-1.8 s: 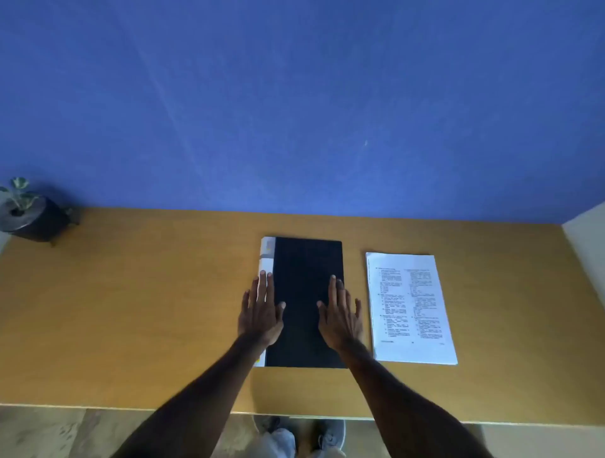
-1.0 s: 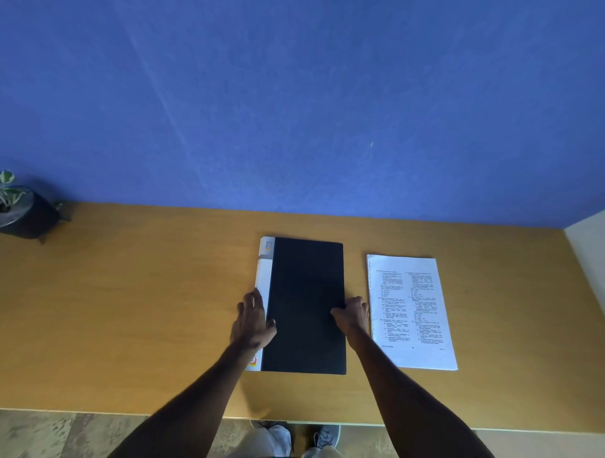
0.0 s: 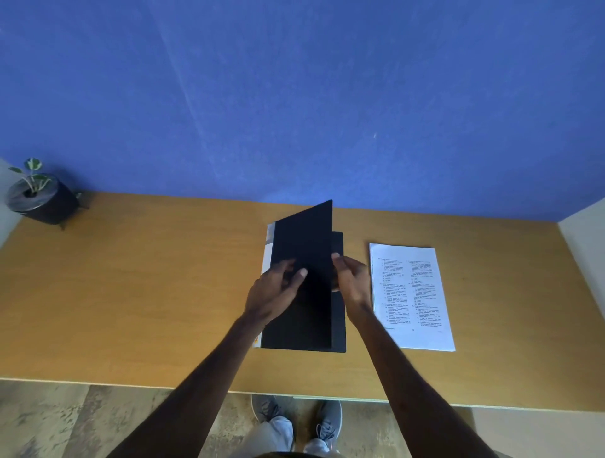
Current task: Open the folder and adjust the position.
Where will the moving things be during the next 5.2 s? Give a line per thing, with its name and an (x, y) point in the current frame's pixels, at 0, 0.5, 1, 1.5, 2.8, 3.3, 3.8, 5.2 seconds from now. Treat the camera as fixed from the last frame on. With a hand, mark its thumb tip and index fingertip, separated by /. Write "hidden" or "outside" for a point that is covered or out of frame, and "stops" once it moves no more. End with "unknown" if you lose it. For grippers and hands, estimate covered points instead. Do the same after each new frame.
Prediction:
black folder: (301, 283) (276, 286) (252, 281) (257, 283) stops
left hand: (305, 269)/(294, 258) (235, 255)/(235, 247) (161, 272)/(166, 261) (187, 285)/(163, 270) (271, 291)/(255, 255) (267, 280)/(260, 257) (264, 255)/(272, 255) (341, 274)/(339, 257)
right hand: (336, 255)/(329, 266) (256, 286)/(240, 275) (211, 308)/(212, 277) (211, 315)/(213, 283) (304, 295)/(311, 270) (303, 294)/(311, 270) (302, 296)/(310, 271) (382, 296)/(392, 272)

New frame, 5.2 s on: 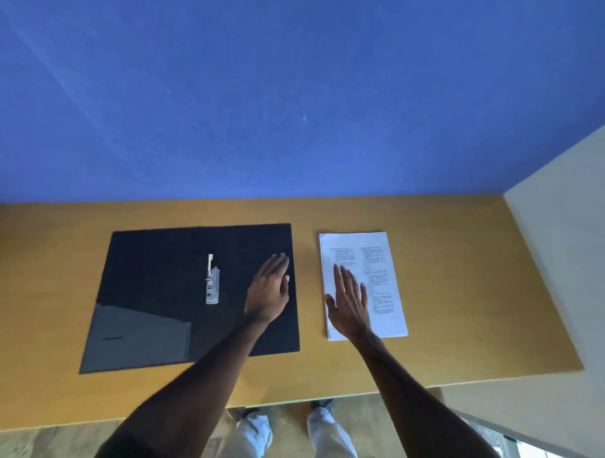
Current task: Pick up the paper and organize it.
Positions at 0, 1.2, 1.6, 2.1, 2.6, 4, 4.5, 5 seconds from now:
stack of printed papers: (361, 283) (365, 285) (363, 285) (369, 261) (382, 253) (379, 266) stops
left hand: (285, 273)/(284, 254) (344, 294)/(336, 274) (343, 293)/(338, 276) (345, 259)/(344, 253) (355, 259)/(355, 244) (344, 260)/(348, 254) (342, 259)/(346, 254) (339, 270)/(345, 263)
right hand: (330, 291)/(340, 264) (399, 284)/(402, 275) (392, 283)/(391, 279) (404, 269)/(398, 263) (412, 263)/(413, 246) (427, 259)/(420, 254) (420, 279)/(417, 268) (414, 287)/(414, 273)

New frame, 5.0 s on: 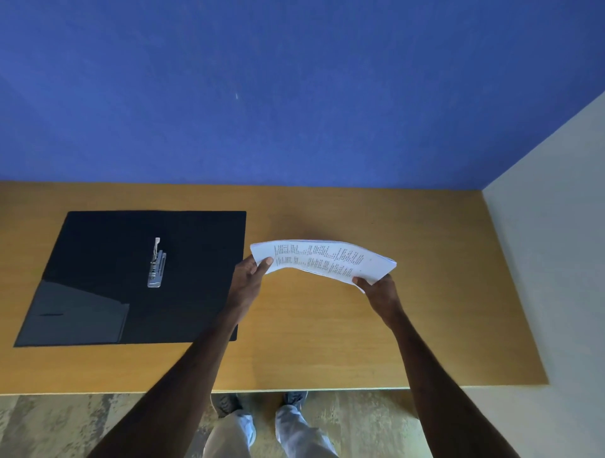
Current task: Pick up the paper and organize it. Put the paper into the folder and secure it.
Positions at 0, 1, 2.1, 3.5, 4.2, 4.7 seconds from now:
stack of printed papers: (320, 258) (288, 235) (190, 273) (188, 272) stops
left hand: (272, 258)/(280, 251) (231, 217)/(238, 215) (143, 303)/(156, 287) (136, 300)/(146, 285) (139, 301)/(147, 283) (124, 310)/(125, 294)
right hand: (358, 282)/(362, 267) (299, 213)/(297, 210) (213, 273)/(221, 283) (205, 268)/(229, 264) (226, 279)/(232, 267) (228, 276)/(233, 268)

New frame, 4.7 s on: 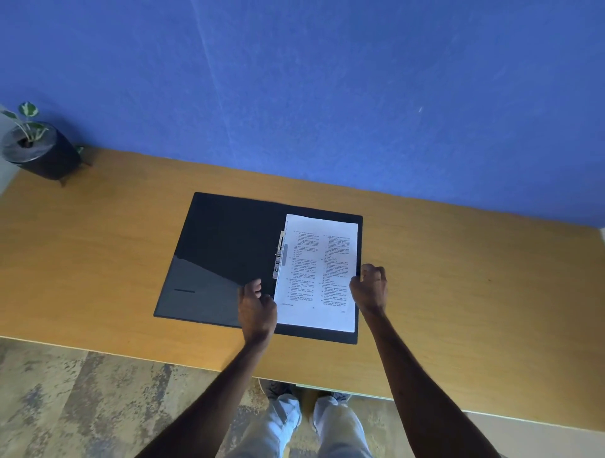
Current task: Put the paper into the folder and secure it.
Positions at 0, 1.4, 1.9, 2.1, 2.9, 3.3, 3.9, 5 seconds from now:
left hand: (264, 299)/(260, 283) (316, 323)/(312, 331) (285, 326)/(281, 323) (280, 300)/(271, 286) (274, 305)/(268, 295) (280, 309)/(275, 299) (261, 277)/(259, 260) (276, 236)/(281, 227)
right hand: (363, 282)/(362, 274) (336, 233)/(326, 216) (336, 240)/(331, 220) (325, 267)/(323, 243) (368, 315)/(361, 300) (364, 313)/(358, 299) (313, 286)/(318, 251) (304, 283)/(313, 247)

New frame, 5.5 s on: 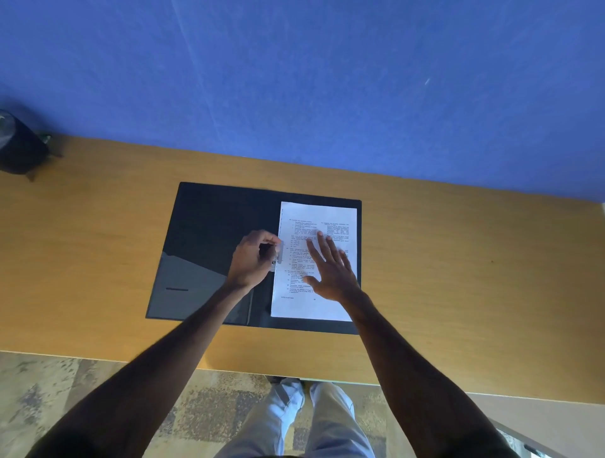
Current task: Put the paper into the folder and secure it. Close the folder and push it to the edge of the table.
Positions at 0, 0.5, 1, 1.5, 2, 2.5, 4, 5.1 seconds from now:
black folder: (261, 255) (261, 255) (261, 255) (261, 255) (265, 255) (263, 255) (326, 258) (322, 260)
left hand: (274, 247)/(276, 246) (277, 259)/(257, 232) (277, 265)/(252, 234) (243, 258)/(223, 238) (174, 274)/(161, 258) (165, 256)/(168, 260) (335, 279)/(327, 245) (292, 262)/(271, 251)
right hand: (304, 276)/(311, 237) (304, 276)/(311, 238) (303, 276)/(311, 238) (304, 274)/(310, 237) (239, 280)/(233, 243) (231, 286)/(230, 247) (374, 263)/(369, 264) (356, 285)/(361, 256)

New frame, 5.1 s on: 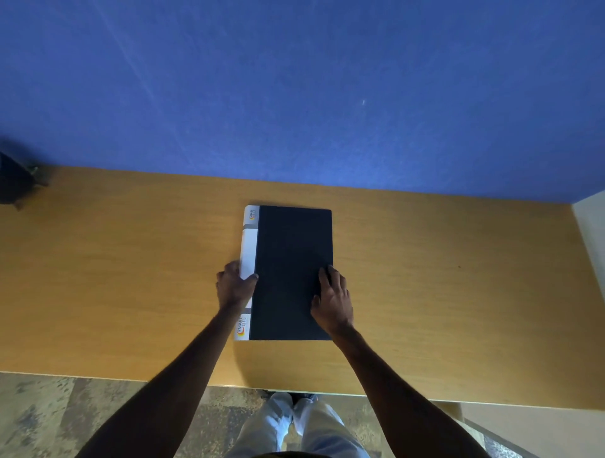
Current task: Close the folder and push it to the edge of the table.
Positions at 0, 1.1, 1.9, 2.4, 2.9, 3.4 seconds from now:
black folder: (286, 272) (224, 260) (140, 240) (136, 232) stops
left hand: (257, 275)/(239, 265) (178, 260)/(173, 254) (94, 238)/(95, 231) (94, 231)/(88, 214) (94, 228)/(90, 211) (98, 228)/(86, 210)
right hand: (319, 295)/(325, 267) (276, 260)/(269, 259) (183, 239)/(190, 234) (178, 229)/(187, 224) (178, 230)/(187, 222) (176, 227)/(185, 217)

